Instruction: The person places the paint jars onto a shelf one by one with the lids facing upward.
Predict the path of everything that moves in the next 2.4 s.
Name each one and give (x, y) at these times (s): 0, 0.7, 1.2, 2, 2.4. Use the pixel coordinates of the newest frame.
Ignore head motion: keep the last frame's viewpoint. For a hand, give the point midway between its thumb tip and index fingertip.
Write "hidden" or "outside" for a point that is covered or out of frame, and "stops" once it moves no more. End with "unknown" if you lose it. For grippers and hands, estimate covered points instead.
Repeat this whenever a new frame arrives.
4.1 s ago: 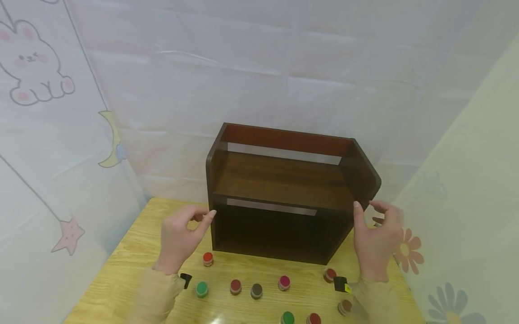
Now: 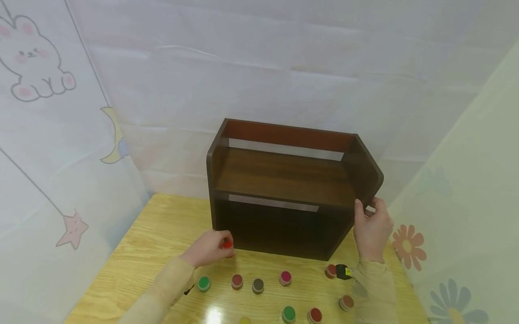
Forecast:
paint jar with bright red lid: (227, 245) (232, 228) (231, 209) (237, 189) (238, 175)
left hand: (237, 252) (245, 235) (244, 216) (247, 192) (247, 178)

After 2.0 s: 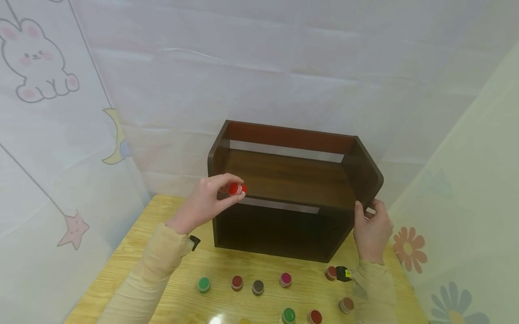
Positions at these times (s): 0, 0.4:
paint jar with bright red lid: (238, 189) (238, 176)
left hand: (248, 193) (248, 179)

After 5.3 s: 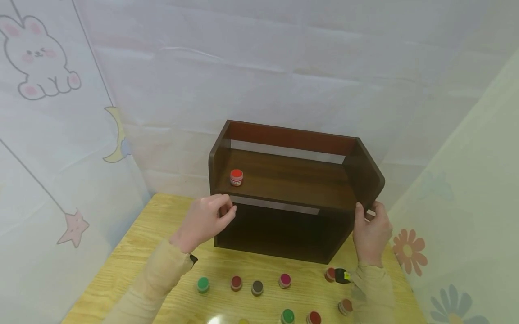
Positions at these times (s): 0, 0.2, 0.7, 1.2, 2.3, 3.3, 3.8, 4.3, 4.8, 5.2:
paint jar with light green lid: (203, 284) (203, 284) (203, 284) (203, 284) (203, 284) (205, 284) (208, 282) (214, 273) (221, 261) (224, 250)
left hand: (236, 212) (233, 215) (234, 228) (228, 243) (211, 283) (208, 290) (211, 287) (219, 278) (227, 264) (232, 254)

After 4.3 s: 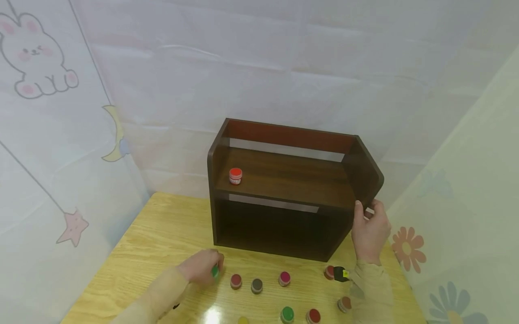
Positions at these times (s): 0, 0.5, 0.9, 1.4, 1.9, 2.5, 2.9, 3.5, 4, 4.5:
paint jar with light green lid: (214, 271) (220, 259) (224, 248) (229, 240) (232, 234) (232, 231) (236, 224) (239, 214) (245, 199) (251, 184)
left hand: (218, 276) (227, 262) (232, 252) (236, 242) (242, 237) (241, 235) (247, 227) (247, 217) (253, 202) (257, 186)

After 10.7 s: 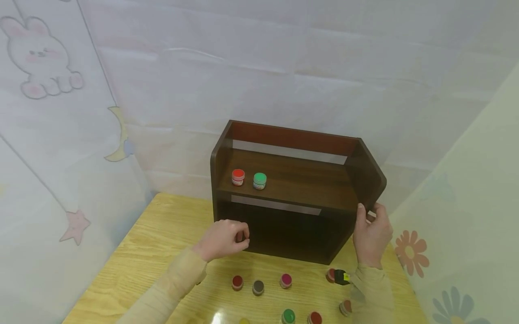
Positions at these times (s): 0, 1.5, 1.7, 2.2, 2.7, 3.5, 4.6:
paint jar with dark red lid: (238, 283) (238, 283) (238, 283) (238, 283) (238, 283) (238, 282) (242, 265)
left hand: (252, 242) (243, 264) (243, 268) (243, 279) (243, 283) (245, 287) (251, 270)

